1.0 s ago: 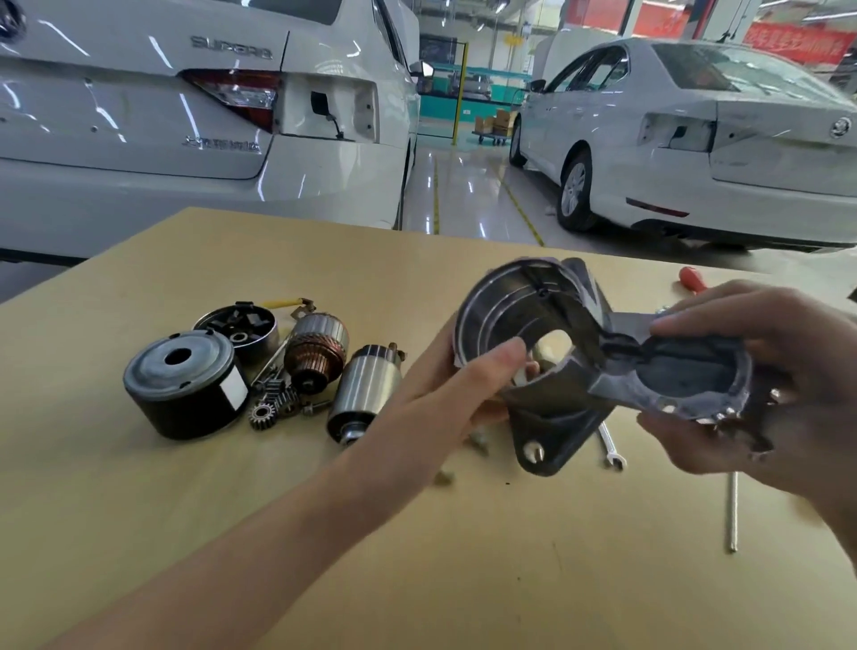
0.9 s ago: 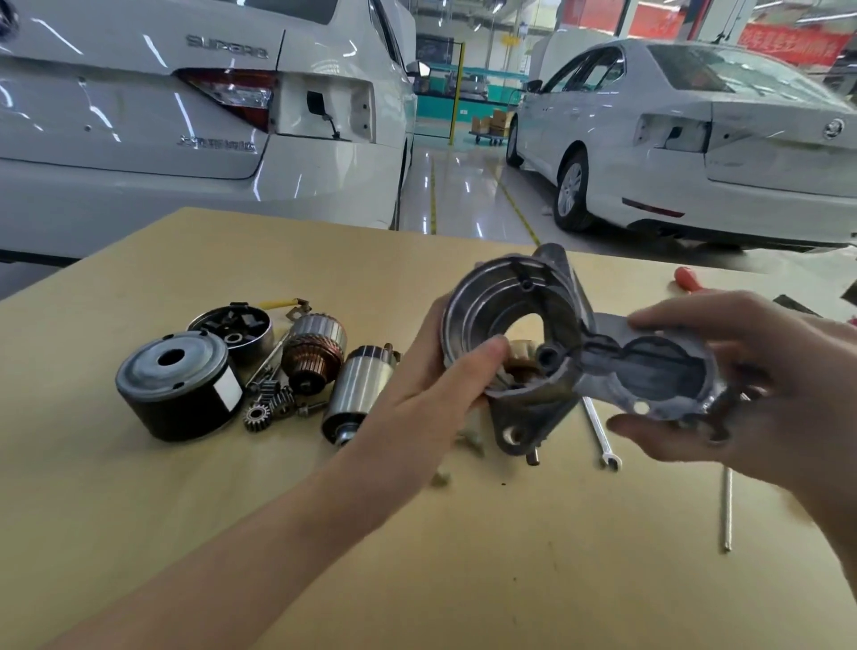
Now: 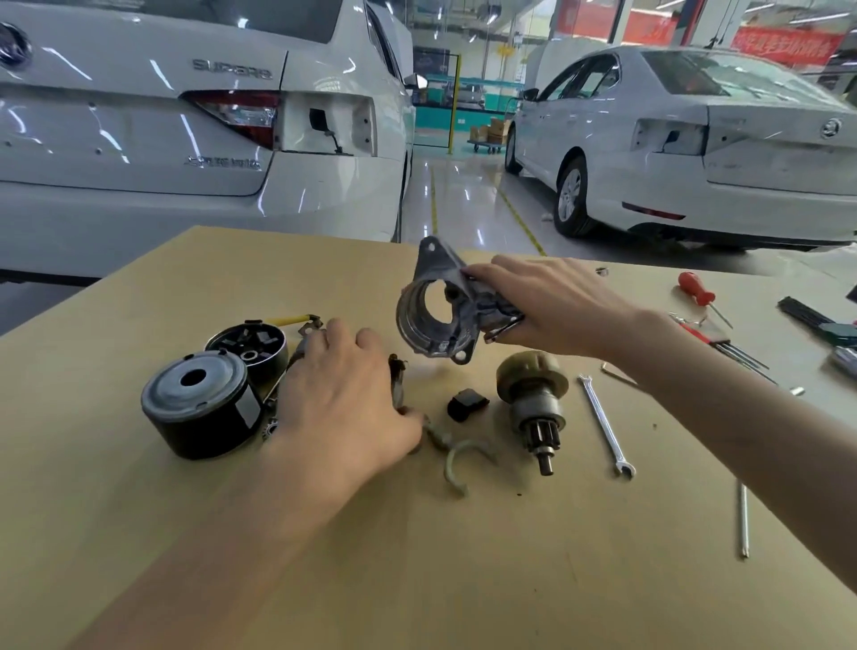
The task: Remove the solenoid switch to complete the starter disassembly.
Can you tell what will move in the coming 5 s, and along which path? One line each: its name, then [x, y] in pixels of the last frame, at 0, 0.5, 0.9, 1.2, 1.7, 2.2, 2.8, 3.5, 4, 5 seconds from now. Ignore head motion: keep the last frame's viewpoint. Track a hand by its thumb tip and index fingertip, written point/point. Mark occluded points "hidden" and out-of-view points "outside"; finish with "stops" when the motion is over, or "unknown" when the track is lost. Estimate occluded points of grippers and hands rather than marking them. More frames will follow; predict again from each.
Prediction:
gray cast metal starter housing: [453, 306] [433, 345] [449, 349] stops
cylindrical solenoid switch: [394, 382] [394, 382] [394, 382] [385, 380] [387, 369] [384, 297] [486, 348] [523, 384] [519, 356] [392, 342]
silver combination wrench: [506, 326] [477, 324] [576, 255] [660, 431] hidden hidden [645, 423] stops
left hand: [422, 405]/[367, 351] [396, 388]/[348, 364] [403, 370]/[357, 361] [412, 385]/[358, 366] [405, 377]/[362, 374] [382, 271]/[437, 290] [513, 416]/[482, 305] [540, 436]/[534, 322] [546, 411]/[517, 287] [417, 348]/[391, 313]
right hand: [483, 326]/[463, 262] [480, 313]/[423, 302] [527, 272]/[549, 259] [640, 397]/[629, 397] [599, 374]/[588, 350] [581, 360]/[569, 339] [499, 410]/[476, 411] [519, 411]/[498, 424] [503, 411]/[483, 415] [510, 405]/[485, 382]

